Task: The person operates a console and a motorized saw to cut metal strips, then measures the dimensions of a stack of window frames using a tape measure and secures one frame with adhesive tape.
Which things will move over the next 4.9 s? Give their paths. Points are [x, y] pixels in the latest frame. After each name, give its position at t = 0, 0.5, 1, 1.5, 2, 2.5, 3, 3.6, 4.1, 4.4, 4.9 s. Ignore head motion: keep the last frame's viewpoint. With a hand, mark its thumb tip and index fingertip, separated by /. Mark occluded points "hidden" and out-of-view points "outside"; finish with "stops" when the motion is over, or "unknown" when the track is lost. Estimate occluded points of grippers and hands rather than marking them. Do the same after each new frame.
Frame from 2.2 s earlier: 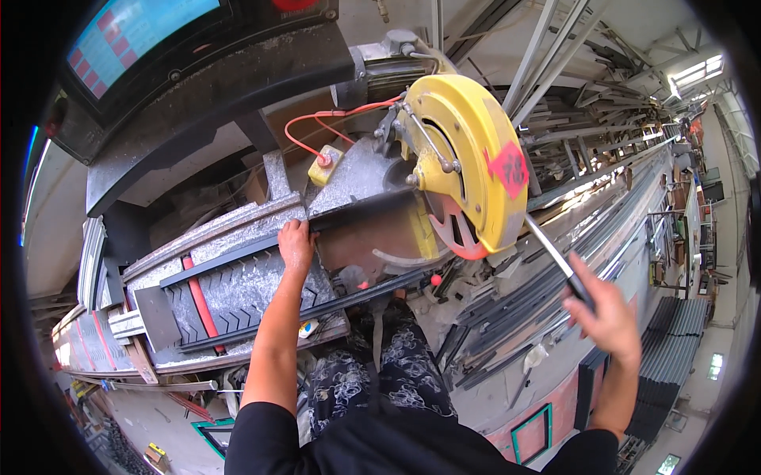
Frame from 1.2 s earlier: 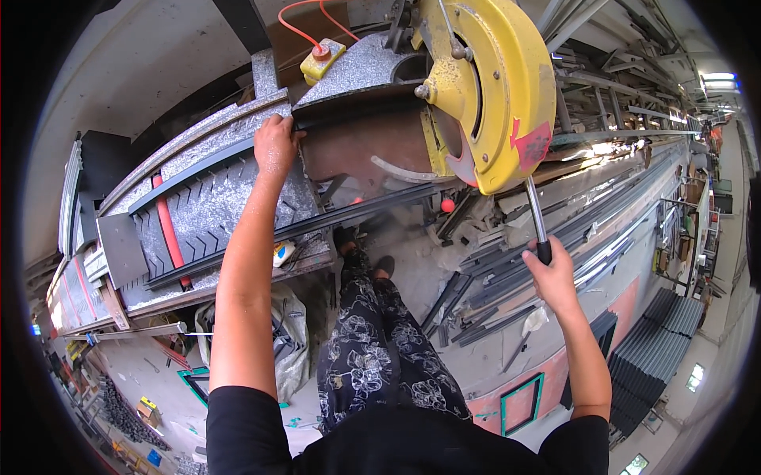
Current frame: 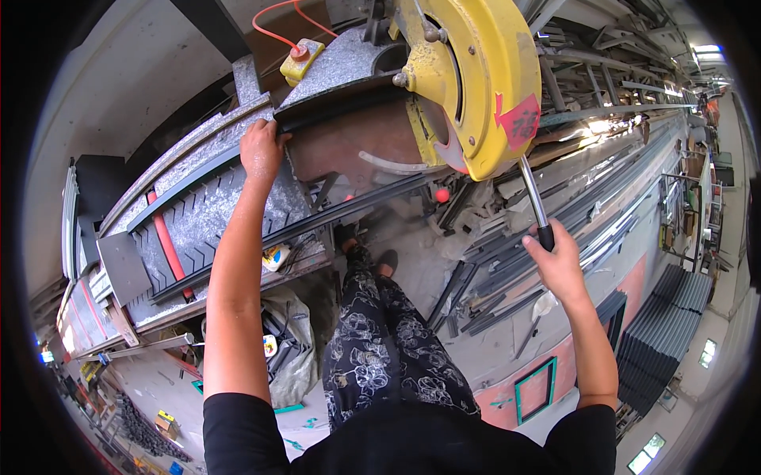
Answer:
yellow chop saw head with lever handle: [472, 78] [468, 81] [457, 86] [469, 74] outside outside outside hidden hidden hidden hidden
dark gray metal strip: [241, 150] [241, 149] [242, 149] [242, 148] [243, 157] [295, 335] [413, 412] [421, 433] [347, 471] outside outside
dark gray metal strip: [294, 228] [294, 228] [294, 228] [294, 228] [294, 228] [294, 228] [251, 236] [183, 248] [151, 398] [156, 446] outside
left hand: [287, 136]/[274, 133] [286, 135]/[273, 133] [285, 135]/[272, 133] [286, 136]/[273, 133] [292, 143]/[280, 136] [324, 258]/[304, 268] [393, 374]/[384, 385] [393, 427]/[391, 428] [330, 470]/[332, 469] outside outside
right hand: [525, 241]/[535, 237] [520, 240]/[529, 235] [503, 235]/[514, 231] [535, 240]/[548, 231] unknown

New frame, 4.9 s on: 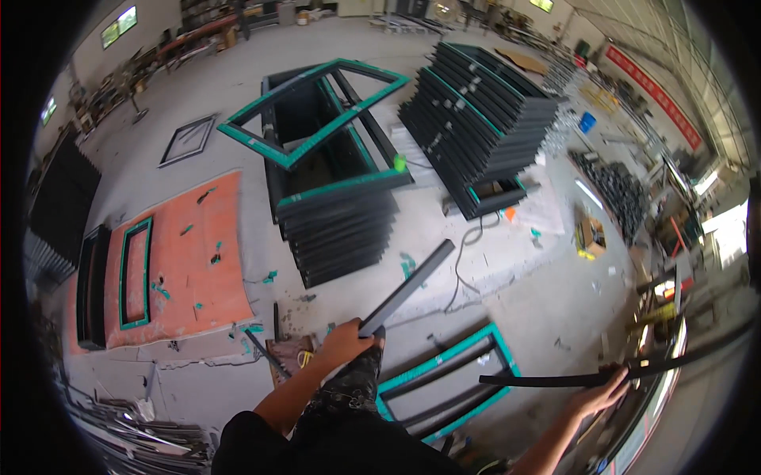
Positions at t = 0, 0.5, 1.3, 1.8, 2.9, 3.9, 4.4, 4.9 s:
dark gray metal strip: [351, 338] [439, 190] [396, 103] [349, 89] [335, 135] [338, 131] [345, 129] [350, 137]
dark gray metal strip: [618, 374] [565, 205] [408, 111] [359, 103] [353, 123] [366, 120] [366, 124] [358, 127]
dark window frame with green protective film: [313, 109] [313, 109] [313, 109] [313, 109] [314, 114] [325, 126] stops
left hand: [375, 337]/[361, 331] [457, 190]/[444, 189] [397, 107]/[393, 100] [348, 93]/[346, 85] [346, 130]/[335, 136] [346, 129]/[337, 133] [353, 129]/[341, 130] [350, 136]/[341, 133]
right hand: [626, 369]/[619, 365] [573, 185]/[570, 183] [414, 93]/[409, 94] [389, 77]/[384, 69] [373, 99]/[368, 100] [378, 105]/[378, 110] [389, 107]/[388, 113] [391, 106]/[388, 109]

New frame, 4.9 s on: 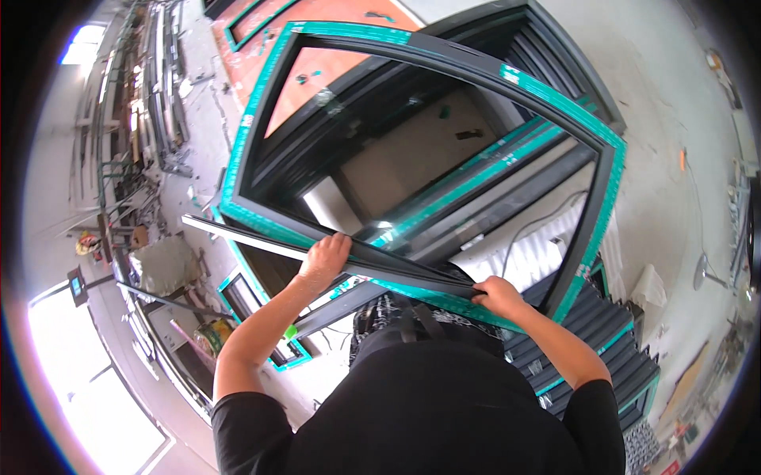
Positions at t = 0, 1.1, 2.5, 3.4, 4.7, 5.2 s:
dark gray metal strip: [327, 260] [410, 119] [441, 71] [467, 82] hidden hidden
clear tape roll with green core: [291, 332] [291, 332] hidden hidden [299, 318] [331, 298]
left hand: [339, 256]/[344, 237] [316, 108]/[323, 100] [403, 69]/[395, 31] [390, 62]/[388, 27] [302, 317]/[288, 314] [315, 305]/[314, 293]
right hand: [474, 303]/[475, 294] [545, 147]/[535, 149] [564, 121]/[553, 121] [568, 125]/[561, 133] [379, 224]/[379, 217] [328, 286]/[320, 295]

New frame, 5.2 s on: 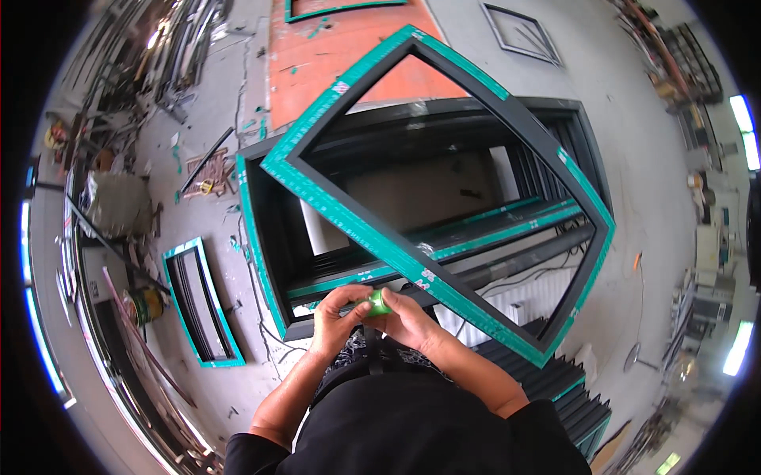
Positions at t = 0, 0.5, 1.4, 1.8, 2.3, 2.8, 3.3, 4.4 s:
clear tape roll with green core: [376, 303] [450, 294] [458, 200] [437, 216] [413, 234] [393, 249] [395, 244] [430, 218]
left hand: [370, 304]/[369, 292] [381, 305]/[384, 311] [387, 250]/[391, 252] [412, 232]/[421, 230] [416, 216]/[426, 216] [399, 238]/[391, 239] [392, 230]/[390, 229] [440, 211]/[421, 213]
right hand: [389, 288]/[367, 297] [450, 296]/[455, 280] [443, 200]/[451, 199] [413, 206]/[411, 205] [426, 207]/[424, 206] [428, 203]/[426, 204] [415, 217]/[413, 227] [430, 249]/[423, 240]

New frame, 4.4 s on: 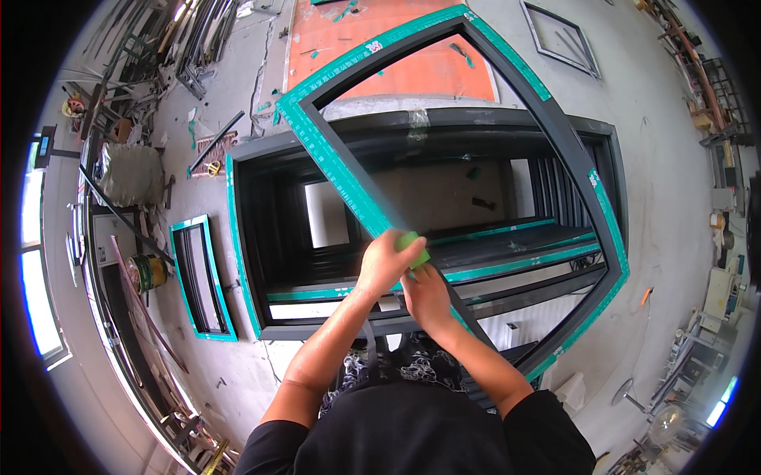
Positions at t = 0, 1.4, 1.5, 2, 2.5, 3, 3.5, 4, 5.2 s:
dark window frame with green protective film: [466, 184] [466, 184] [466, 184] [466, 184] [466, 184] [466, 184] [466, 184] [459, 191] [479, 202]
clear tape roll with green core: [411, 248] [362, 285] [389, 267] [418, 225] [357, 280] [432, 252] [472, 243] [580, 257] [503, 354]
left hand: [422, 244]/[405, 239] [358, 263]/[365, 265] [384, 257]/[382, 255] [383, 235]/[397, 237] [353, 263]/[360, 265] [417, 243]/[408, 229] [447, 238]/[441, 228] [390, 246]/[385, 236] [461, 310]/[453, 314]
right hand: [407, 281]/[401, 270] [420, 243]/[424, 233] [393, 274]/[400, 247] [410, 234]/[418, 211] [439, 231]/[443, 222] [418, 257]/[431, 237] [455, 241]/[480, 231] [569, 251]/[582, 234] [495, 355]/[509, 352]

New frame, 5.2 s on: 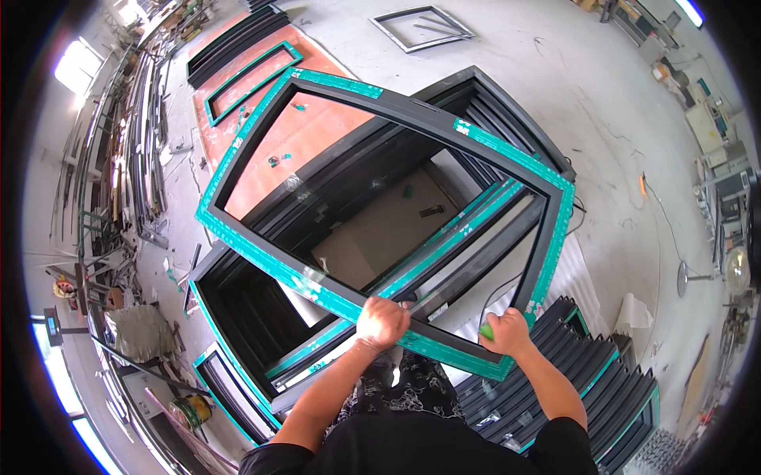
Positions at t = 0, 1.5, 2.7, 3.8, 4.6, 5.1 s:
dark window frame with green protective film: [386, 214] [334, 221] stops
clear tape roll with green core: [489, 330] [458, 330] [455, 235] hidden [385, 228] [444, 189]
left hand: [405, 312]/[400, 318] [445, 342]/[438, 341] [413, 234]/[417, 237] [409, 214]/[410, 217] [388, 213]/[388, 219] [445, 184]/[432, 195]
right hand: [481, 335]/[493, 324] [473, 318]/[456, 305] [464, 225]/[446, 218] [434, 198]/[425, 207] [418, 201]/[435, 161] [445, 204]/[440, 167]

